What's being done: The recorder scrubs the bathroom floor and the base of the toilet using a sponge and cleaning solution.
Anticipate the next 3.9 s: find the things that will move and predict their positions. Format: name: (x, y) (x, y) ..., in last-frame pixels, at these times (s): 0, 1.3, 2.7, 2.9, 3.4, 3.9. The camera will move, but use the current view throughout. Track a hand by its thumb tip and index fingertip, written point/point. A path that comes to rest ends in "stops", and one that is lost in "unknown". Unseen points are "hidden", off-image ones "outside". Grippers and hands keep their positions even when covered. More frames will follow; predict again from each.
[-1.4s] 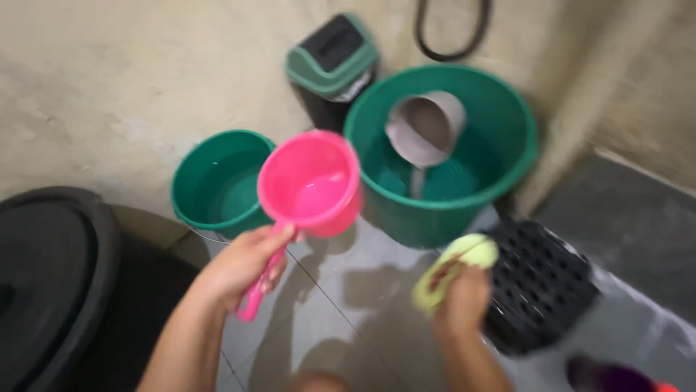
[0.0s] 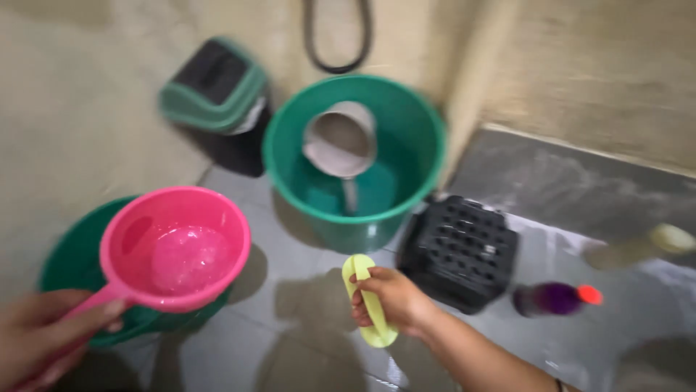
pink water dipper: (172, 253) (507, 205) (469, 193) (458, 197) (436, 212) (449, 192)
light green scrub brush: (369, 301) (533, 270) (504, 217) (486, 263) (472, 185) (513, 208)
black plastic stool: (460, 253) (460, 253) (467, 246) (440, 270) (430, 254) (430, 254)
left hand: (108, 309)/(100, 325) (486, 217)/(470, 230) (459, 210)/(450, 221) (450, 213)/(439, 223) (431, 228)/(423, 222) (442, 229)/(438, 211)
right hand: (361, 282)/(352, 281) (516, 238)/(509, 239) (483, 204)/(481, 212) (466, 240)/(462, 242) (455, 194)/(458, 195) (493, 211)/(498, 221)

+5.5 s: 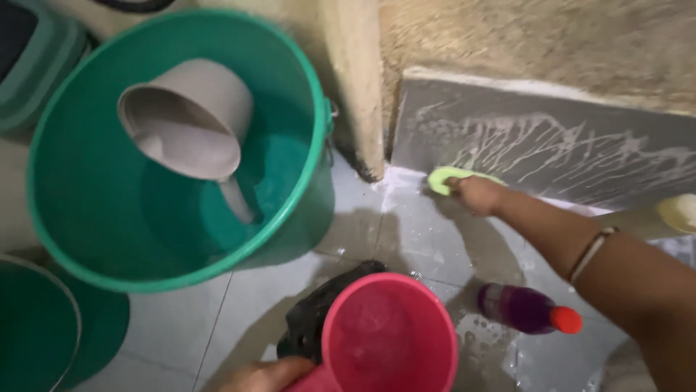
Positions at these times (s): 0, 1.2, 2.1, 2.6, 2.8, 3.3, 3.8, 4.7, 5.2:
light green scrub brush: (462, 181) (444, 120) (454, 163) (480, 183) (526, 194) (434, 215) (461, 224) (436, 243) (497, 280)
purple bottle with red cap: (525, 309) (525, 309) (525, 309) (525, 309) (525, 309) (525, 309) (525, 309) (525, 309) (489, 308)
right hand: (451, 192)/(447, 184) (433, 154)/(432, 142) (433, 184)/(431, 177) (465, 192)/(463, 188) (511, 199)/(510, 193) (399, 216)/(399, 215) (458, 231)/(451, 226) (426, 240)/(429, 242) (501, 275)/(494, 291)

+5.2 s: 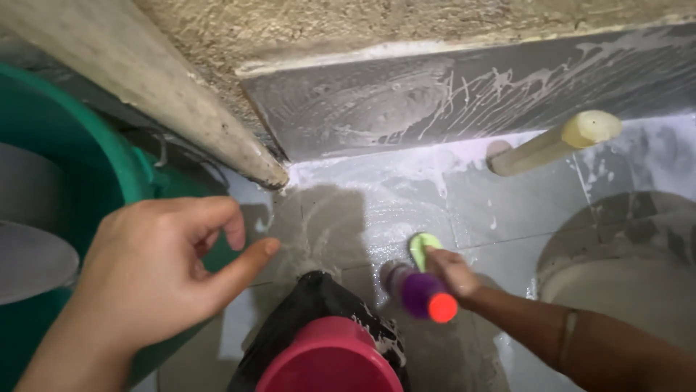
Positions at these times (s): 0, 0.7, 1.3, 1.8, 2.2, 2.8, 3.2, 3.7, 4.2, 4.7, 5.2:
light green scrub brush: (427, 253) (449, 238) (414, 177) (415, 157) (396, 156) (524, 95) (603, 103) (693, 43) outside outside (687, 128)
purple bottle with red cap: (419, 292) (384, 311) stops
left hand: (275, 248)/(223, 244) (264, 248)/(219, 252) (244, 254)/(207, 260) (224, 261)/(187, 266) (232, 260)/(189, 265) (265, 288)/(221, 284) (297, 284)/(261, 277) outside outside outside outside
right hand: (430, 247)/(427, 264) (443, 232)/(446, 247) (410, 179)/(414, 188) (388, 179)/(396, 174) (373, 176)/(380, 170) (501, 124)/(491, 127) (604, 103)/(571, 114) outside outside outside outside

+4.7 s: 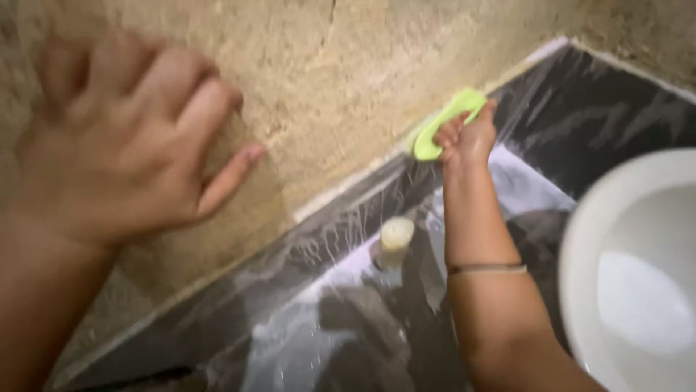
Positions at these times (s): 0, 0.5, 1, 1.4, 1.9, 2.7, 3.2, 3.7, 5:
light green scrub brush: (449, 124) (442, 167) (419, 250) (409, 225) (389, 235) (372, 236) (356, 218) (377, 229) (398, 203)
tall cream bottle: (393, 242) (393, 242) (361, 252) (349, 257) (337, 271) (334, 278) (333, 273) (334, 289) (329, 281)
left hand: (241, 149)/(194, 83) (267, 128)/(240, 94) (393, 237)/(382, 210) (350, 274)/(338, 242) (341, 289)/(329, 264) (340, 290)/(326, 266) (339, 291)/(325, 266) (340, 306)/(328, 277) (334, 299)/(325, 272)
right hand: (497, 99)/(466, 113) (477, 147)/(455, 165) (431, 235)/(437, 235) (425, 213)/(417, 217) (401, 222)/(399, 226) (390, 216)/(385, 220) (376, 197)/(374, 199) (396, 199)/(398, 196) (411, 192)/(404, 190)

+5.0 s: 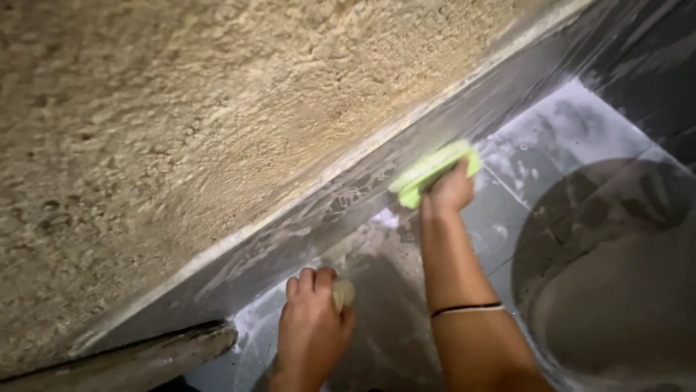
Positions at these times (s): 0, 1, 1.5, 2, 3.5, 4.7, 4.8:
light green scrub brush: (435, 173) (392, 212) (348, 246) (351, 225) (471, 181) (502, 182) (547, 194)
tall cream bottle: (341, 293) (336, 293) (337, 292) (335, 298) (314, 311) (334, 265) (338, 264)
left hand: (345, 309)/(335, 272) (340, 306)/(330, 274) (340, 305)/(328, 275) (339, 319)/(328, 284) (318, 328)/(307, 295) (341, 277)/(331, 251) (342, 274)/(333, 249)
right hand: (457, 162)/(446, 158) (409, 200)/(403, 201) (373, 225)/(360, 235) (352, 244)/(351, 234) (446, 199)/(442, 192) (478, 192)/(483, 195) (490, 194)/(497, 195)

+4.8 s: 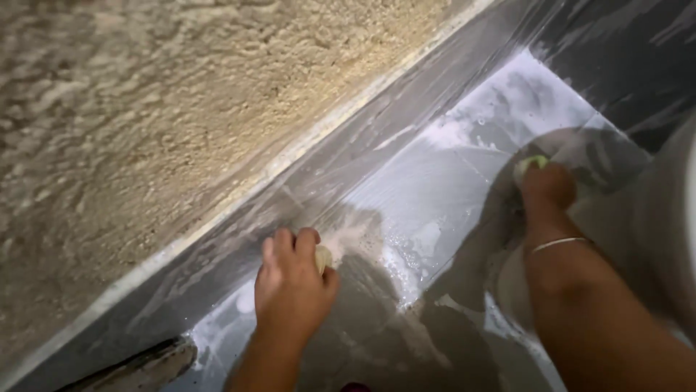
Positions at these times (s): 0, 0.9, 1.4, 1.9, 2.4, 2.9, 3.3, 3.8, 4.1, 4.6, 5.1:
light green scrub brush: (533, 168) (413, 201) (370, 313) (412, 268) (438, 231) (429, 240) (454, 241) (424, 249) (381, 222) (392, 219) (412, 209)
tall cream bottle: (322, 258) (332, 261) (332, 252) (330, 254) (351, 255) (349, 249) (350, 251) (337, 255) (332, 255) (325, 260) (329, 264)
left hand: (327, 269)/(316, 241) (338, 268)/(328, 241) (336, 259)/(325, 235) (335, 261)/(325, 236) (353, 263)/(350, 234) (350, 262)/(346, 231) (348, 261)/(343, 232) (339, 265)/(332, 237) (336, 259)/(329, 234) (327, 266)/(320, 242) (329, 271)/(324, 242)
right hand: (476, 167)/(482, 169) (414, 209)/(422, 204) (376, 294)/(377, 291) (397, 275)/(405, 283) (432, 227)/(439, 235) (437, 233)/(433, 228) (465, 234)/(460, 239) (417, 236)/(407, 244) (383, 210)/(379, 222) (395, 202)/(390, 216) (417, 190)/(409, 207)

